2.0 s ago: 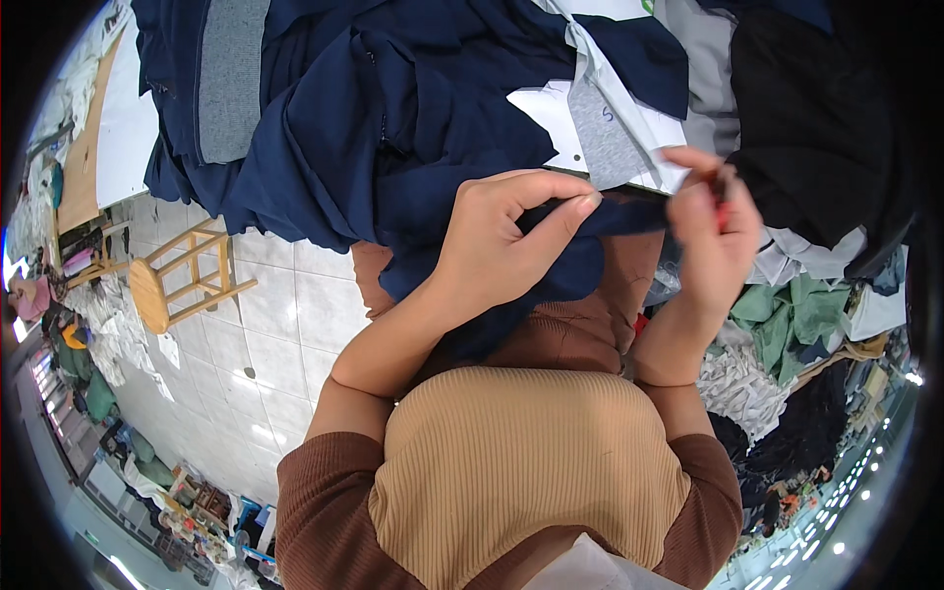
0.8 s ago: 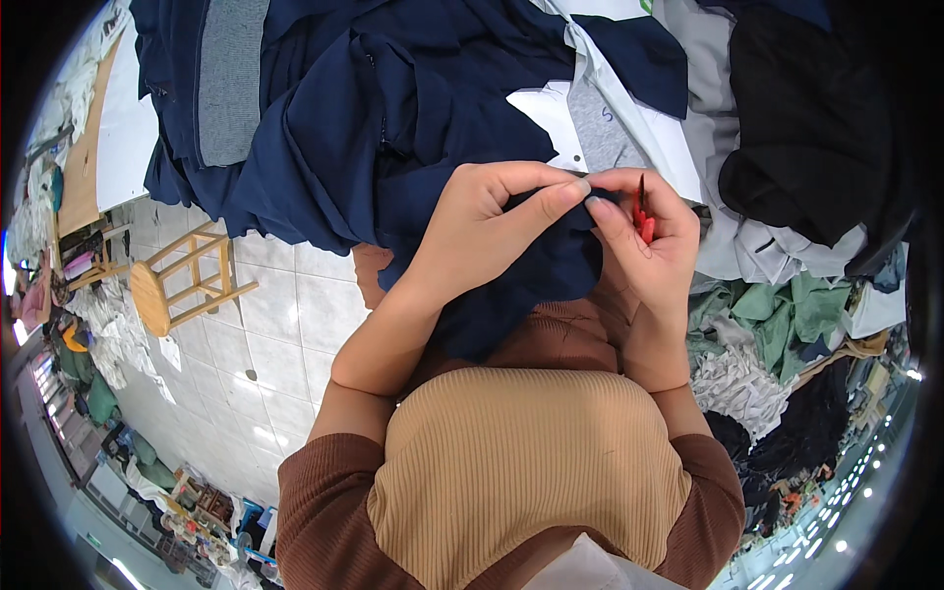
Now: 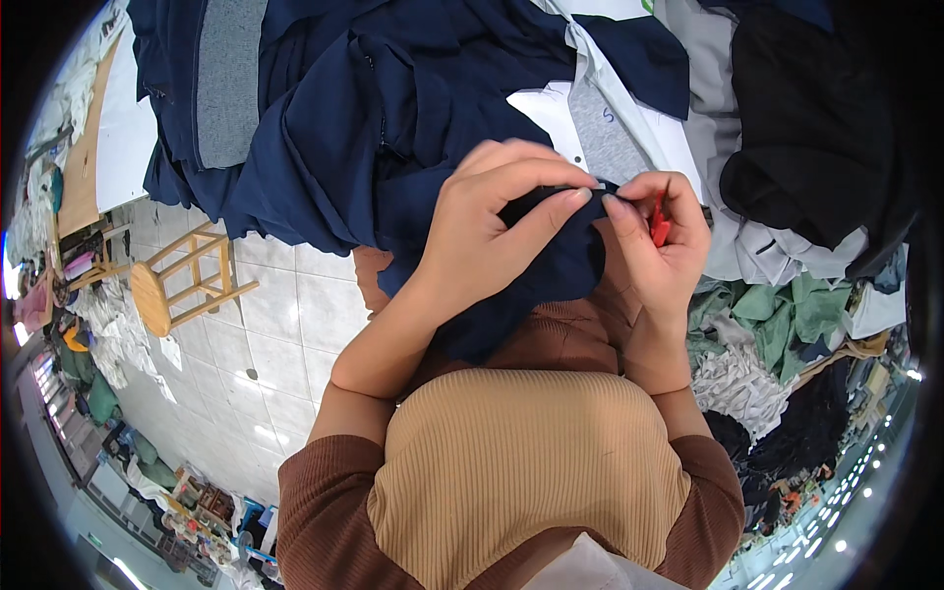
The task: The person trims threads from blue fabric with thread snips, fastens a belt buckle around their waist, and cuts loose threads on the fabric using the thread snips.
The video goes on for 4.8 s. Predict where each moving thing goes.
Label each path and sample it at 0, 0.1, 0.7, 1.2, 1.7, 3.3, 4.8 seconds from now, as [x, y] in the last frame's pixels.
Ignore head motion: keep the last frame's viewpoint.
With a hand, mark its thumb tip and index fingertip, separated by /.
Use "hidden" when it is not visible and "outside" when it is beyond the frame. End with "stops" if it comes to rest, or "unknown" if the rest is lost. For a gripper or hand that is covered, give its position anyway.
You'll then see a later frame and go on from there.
red thread snips: [658, 224] [670, 226] [660, 295] [642, 246] [623, 239] hidden [679, 131]
navy garment with gray panels: [435, 155] [423, 150] [437, 151] [437, 150] [435, 155] [402, 121] [414, 17]
left hand: [571, 196]/[575, 184] [562, 198]/[567, 194] [569, 192]/[580, 194] [570, 197]/[575, 184] [570, 190]/[576, 183] [394, 242]/[377, 212] [568, 254]/[579, 246]
right hand: [606, 207]/[617, 187] [617, 202]/[633, 193] [617, 235]/[632, 240] [609, 252]/[644, 206] [602, 223]/[626, 200] [484, 301]/[508, 197] [655, 116]/[661, 112]

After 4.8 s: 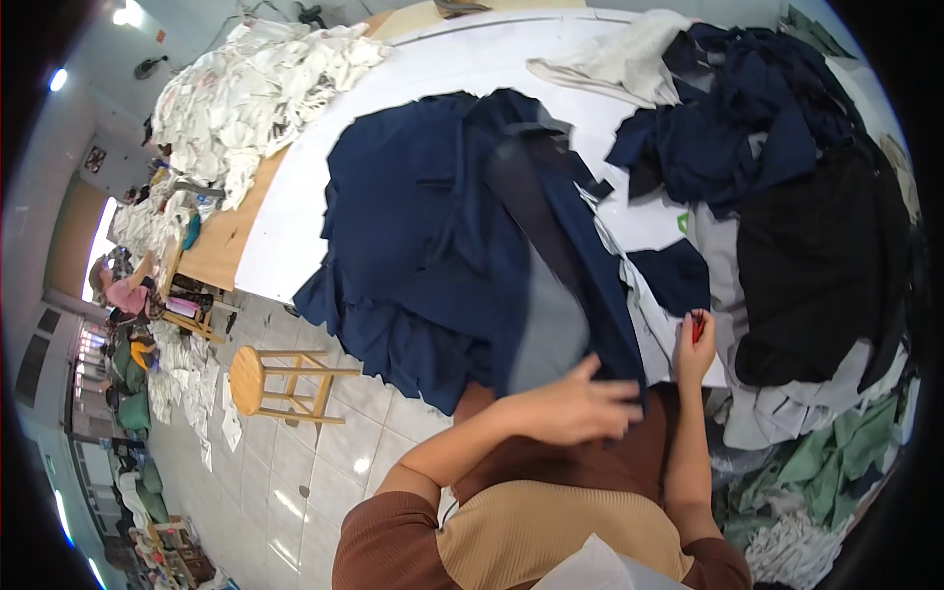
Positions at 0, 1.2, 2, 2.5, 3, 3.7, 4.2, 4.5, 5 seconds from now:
navy garment with gray panels: [524, 265] [549, 309] stops
left hand: [603, 422]/[613, 419] [442, 535]/[441, 529] [456, 551]/[457, 538] [429, 560]/[443, 553] [414, 530]/[414, 540] [505, 447]/[516, 446] [542, 461]/[528, 466] [562, 471]/[564, 452] [555, 477]/[550, 460]
right hand: [690, 317]/[695, 313] [672, 521]/[677, 524] [636, 559]/[644, 562] [656, 554]/[656, 562] [689, 546]/[678, 560] [732, 476]/[694, 484] [676, 466]/[663, 463] [664, 442]/[649, 449] [659, 428]/[644, 440]

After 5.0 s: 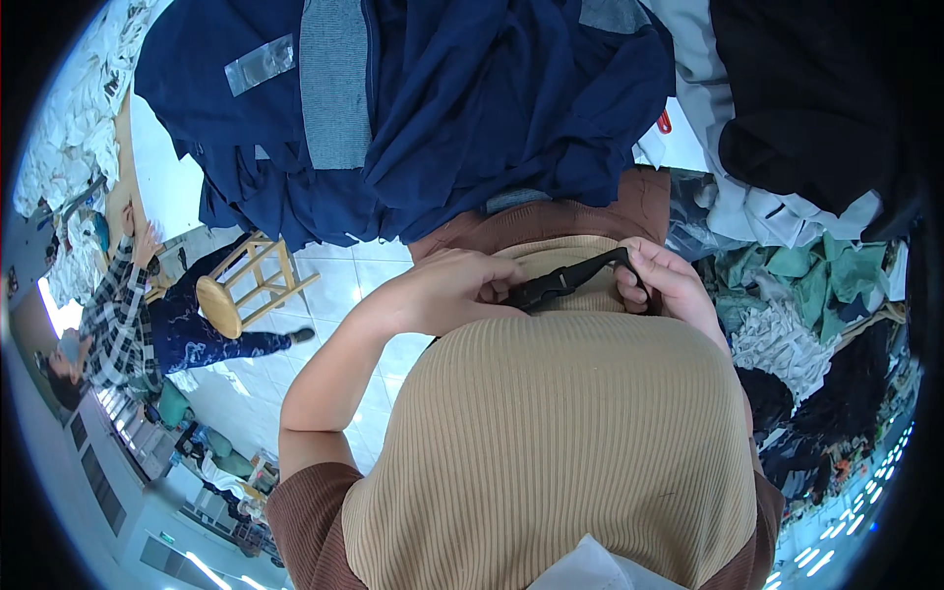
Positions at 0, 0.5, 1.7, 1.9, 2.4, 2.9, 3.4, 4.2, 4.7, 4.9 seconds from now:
left hand: [522, 324]/[512, 296] [544, 315]/[533, 286] [511, 320]/[518, 294] [469, 318]/[483, 286] [261, 535]/[298, 531] [468, 474]/[497, 438] [386, 259]/[395, 262] [506, 256]/[509, 277] [497, 225]/[498, 241] [486, 220]/[489, 242]
right hand: [637, 248]/[620, 261] [619, 258]/[614, 271] [634, 241]/[623, 259] [702, 260]/[664, 270] [823, 418]/[805, 409] [747, 430]/[737, 407] [803, 234]/[793, 228] [522, 260]/[528, 267] [548, 289]/[551, 245] [622, 341]/[628, 307]

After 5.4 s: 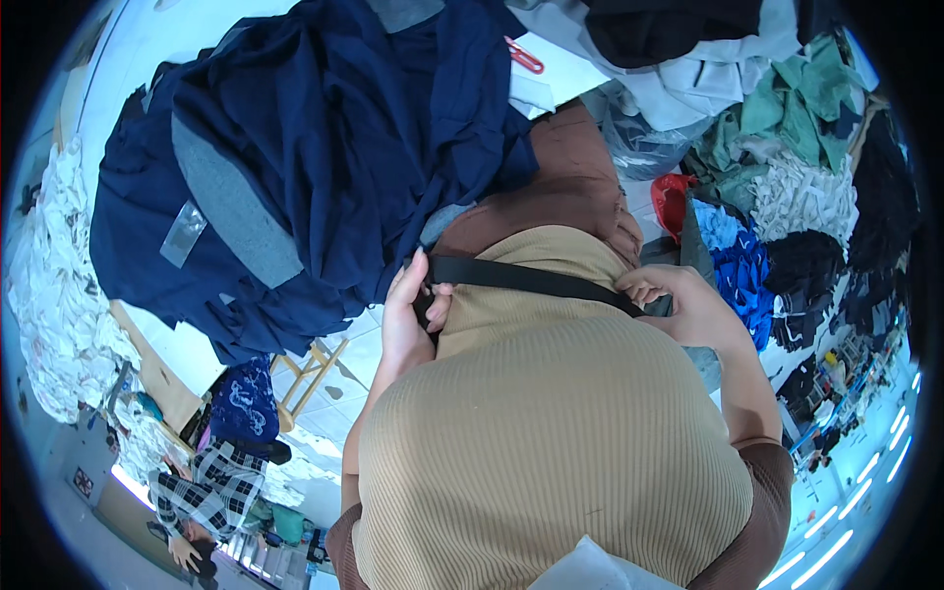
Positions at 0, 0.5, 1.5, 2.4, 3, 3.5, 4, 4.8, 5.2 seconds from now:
left hand: [413, 253]/[436, 275] [406, 260]/[428, 274] [351, 287]/[368, 300] [373, 284]/[388, 302] [300, 509]/[308, 494] outside/[348, 549] [207, 555]/[207, 327] outside/[386, 539] outside/[232, 434]
right hand: [637, 322]/[625, 289] [611, 293]/[598, 257] [486, 302]/[459, 263] [458, 310]/[425, 268] [910, 286]/[898, 299] [553, 468]/[514, 439] [429, 429]/[448, 443] [402, 521]/[457, 511] [425, 524]/[480, 495]

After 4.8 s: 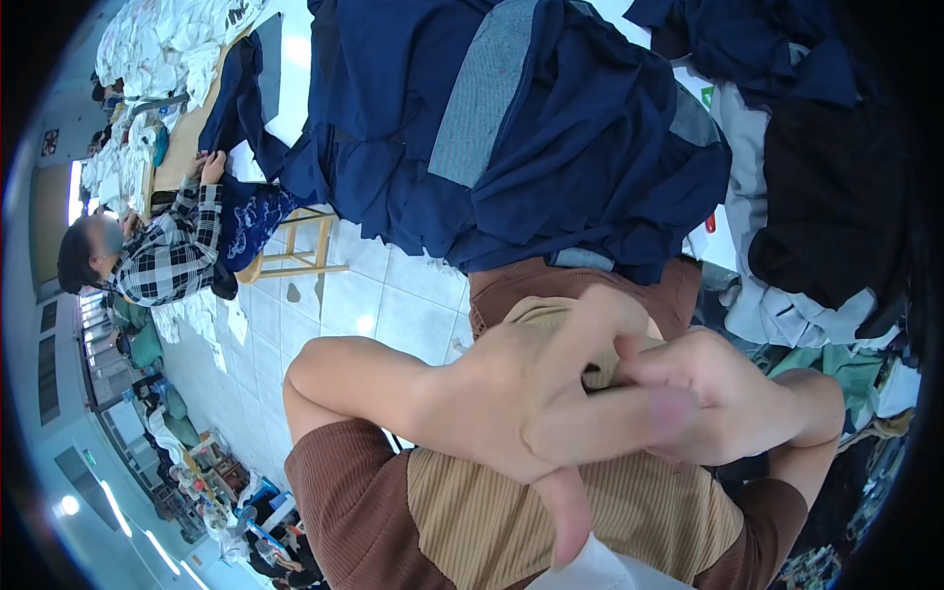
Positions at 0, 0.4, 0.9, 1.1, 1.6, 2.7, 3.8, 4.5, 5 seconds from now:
navy garment with gray panels: [568, 155] [568, 155] [568, 155] [568, 155] [568, 155] [568, 155] [605, 144] [591, 158] [594, 175]
left hand: [582, 541]/[632, 406] [418, 511]/[551, 234] [457, 566]/[579, 259] [475, 586]/[519, 292] [430, 557]/[495, 263] [471, 393]/[471, 374] [571, 183]/[571, 154] [517, 161]/[517, 158] [472, 287]/[468, 272]
right hand: [613, 408]/[626, 428] [619, 422]/[636, 426] [666, 414]/[702, 426] [664, 411]/[699, 426] [626, 438]/[663, 436] [730, 461]/[732, 431] [687, 170]/[691, 155] [723, 175]/[731, 157] [731, 166]/[735, 151]

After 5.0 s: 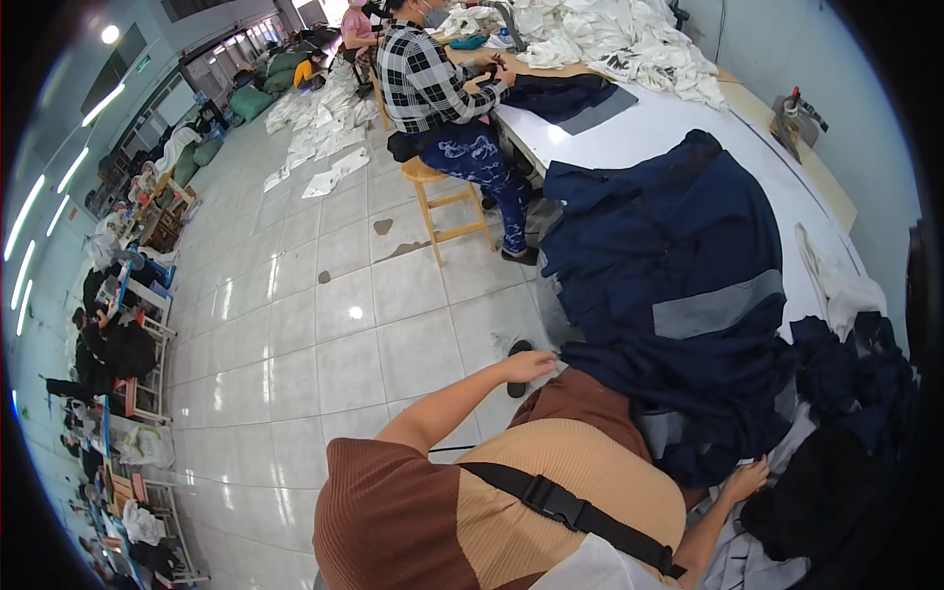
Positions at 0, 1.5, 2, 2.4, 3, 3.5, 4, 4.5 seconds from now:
red thread snips: hidden [754, 471] [774, 455] [746, 448] [844, 490] [765, 435] [749, 418] [762, 434]
navy garment with gray panels: [701, 383] [698, 380] [698, 380] [705, 422] [723, 357] [668, 373] [678, 376] [699, 385]
left hand: [553, 370]/[555, 362] [471, 502]/[578, 524] [690, 341]/[710, 317] [689, 423]/[688, 413] [730, 182]/[750, 202] [633, 307]/[633, 311] [683, 314]/[674, 311] [697, 325]/[702, 300]
right hand: [756, 462]/[765, 456] [754, 467]/[762, 466] [750, 474]/[759, 476] [732, 454]/[740, 455] [836, 487]/[838, 480] [742, 467]/[745, 464] [717, 459]/[732, 449] [734, 467]/[733, 466]

